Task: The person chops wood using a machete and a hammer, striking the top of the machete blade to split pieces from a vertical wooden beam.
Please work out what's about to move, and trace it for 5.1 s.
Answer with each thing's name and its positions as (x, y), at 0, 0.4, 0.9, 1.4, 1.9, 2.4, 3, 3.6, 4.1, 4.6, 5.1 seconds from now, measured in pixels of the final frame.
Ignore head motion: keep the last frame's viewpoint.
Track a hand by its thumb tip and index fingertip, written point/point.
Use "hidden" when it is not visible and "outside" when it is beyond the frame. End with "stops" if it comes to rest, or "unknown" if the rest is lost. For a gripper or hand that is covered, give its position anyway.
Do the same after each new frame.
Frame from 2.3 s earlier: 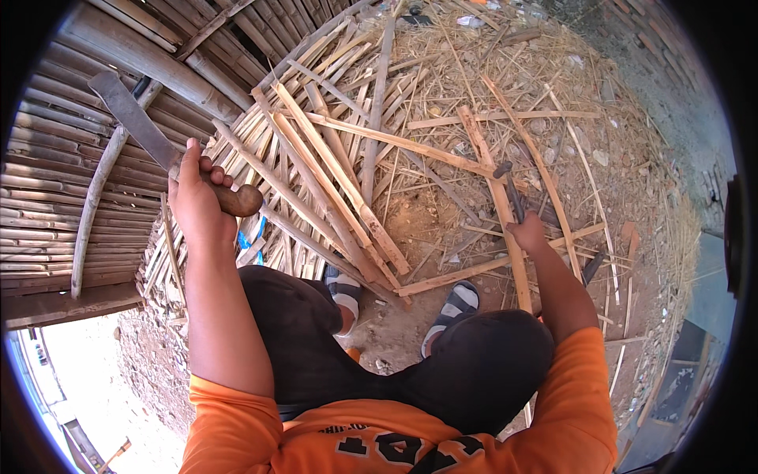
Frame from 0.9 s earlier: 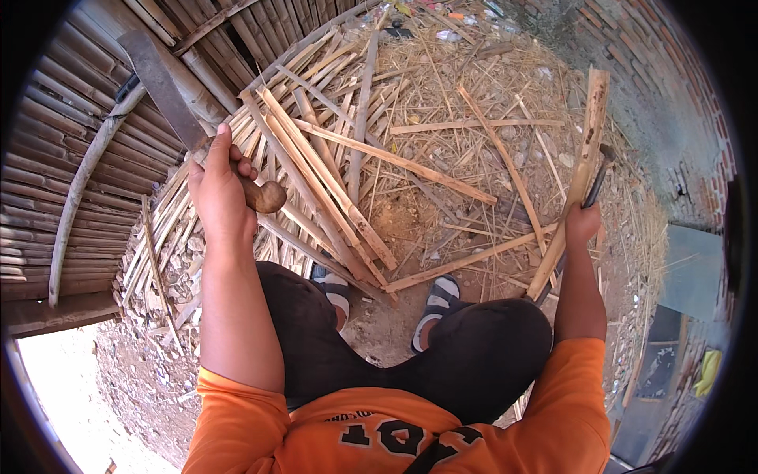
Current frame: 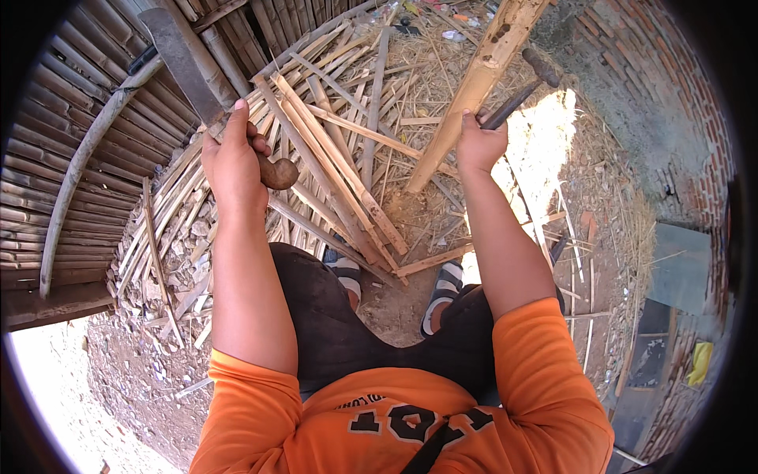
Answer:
machete with wooden handle: (204, 101) (230, 81) (364, 15) (386, 27) (414, 35) (410, 40) (415, 43) (418, 29) (408, 15) (430, 43) (428, 69)
hammer: (518, 97) (472, 111) (461, 126) (463, 128) (475, 112) (474, 118) (474, 119) (486, 116) hidden hidden (628, 47)
thick wooden beam: (471, 92) (430, 75) (405, 93) (406, 93) (422, 98) (418, 101) (421, 105) (425, 106) (567, 296) stops
left hand: (241, 102)/(239, 119) (270, 108)/(269, 127) (361, 89)/(340, 113) (385, 97)/(344, 102) (402, 110)/(360, 106) (397, 120)/(352, 118) (400, 126)/(359, 124) (411, 136)/(334, 126) (361, 126)/(277, 107) (380, 162)/(296, 144) (373, 170)/(313, 167)
right hand: (464, 111)/(476, 115) (424, 130)/(434, 134) (414, 144)/(430, 142) (415, 147)/(431, 148) (422, 135)/(444, 134) (420, 139)/(440, 139) (422, 142)/(442, 140) (437, 140)/(458, 144) (705, 127)/(674, 116) unknown

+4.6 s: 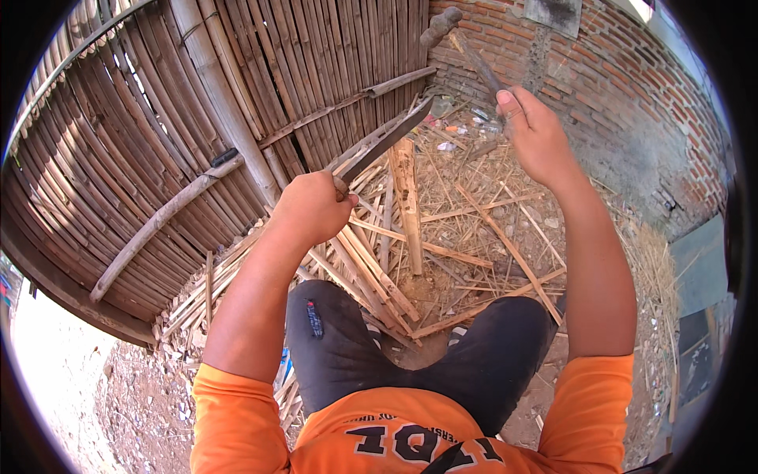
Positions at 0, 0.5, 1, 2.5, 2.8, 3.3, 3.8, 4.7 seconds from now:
machete with wooden handle: (372, 155) (371, 165) (380, 173) (400, 197) (403, 203) (413, 215) (409, 213) (395, 215)
hammer: (476, 63) (448, 116) (457, 114) (479, 158) (506, 122) (478, 177) (535, 125) (473, 186)
left hand: (359, 201)/(329, 200) (356, 203)/(335, 207) (363, 213)/(339, 212) (378, 234)/(355, 235) (381, 240)/(363, 237) (396, 250)/(374, 249) (394, 250)/(368, 250) (377, 250)/(364, 251)
right hand: (496, 96)/(502, 117) (477, 129)/(492, 145) (486, 134)/(501, 148) (502, 181)/(513, 198) (519, 164)/(523, 187) (501, 199)/(512, 216) (553, 169)/(546, 187) (491, 209)/(503, 227)

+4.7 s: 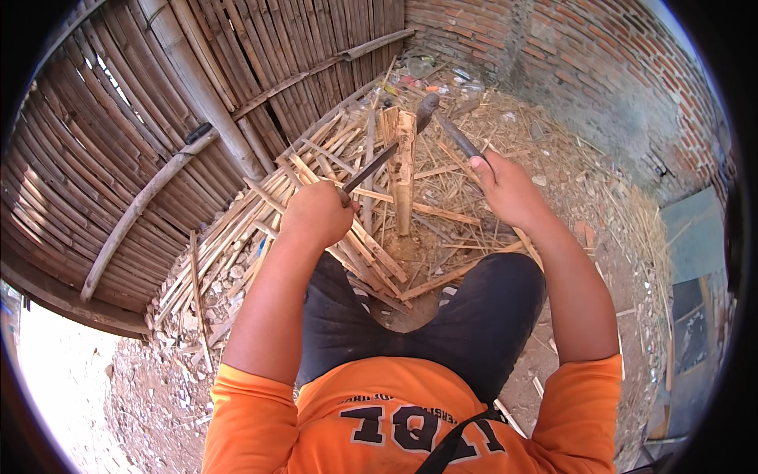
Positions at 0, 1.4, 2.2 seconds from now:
machete with wooden handle: (371, 168) (367, 182) (374, 188)
hammer: (452, 133) (455, 128) (439, 158)
left hand: (354, 206)/(341, 208) (351, 218)/(335, 221) (358, 223)/(344, 224)
right hand: (472, 156)/(487, 176) (475, 148)/(484, 172) (453, 180)/(463, 198)

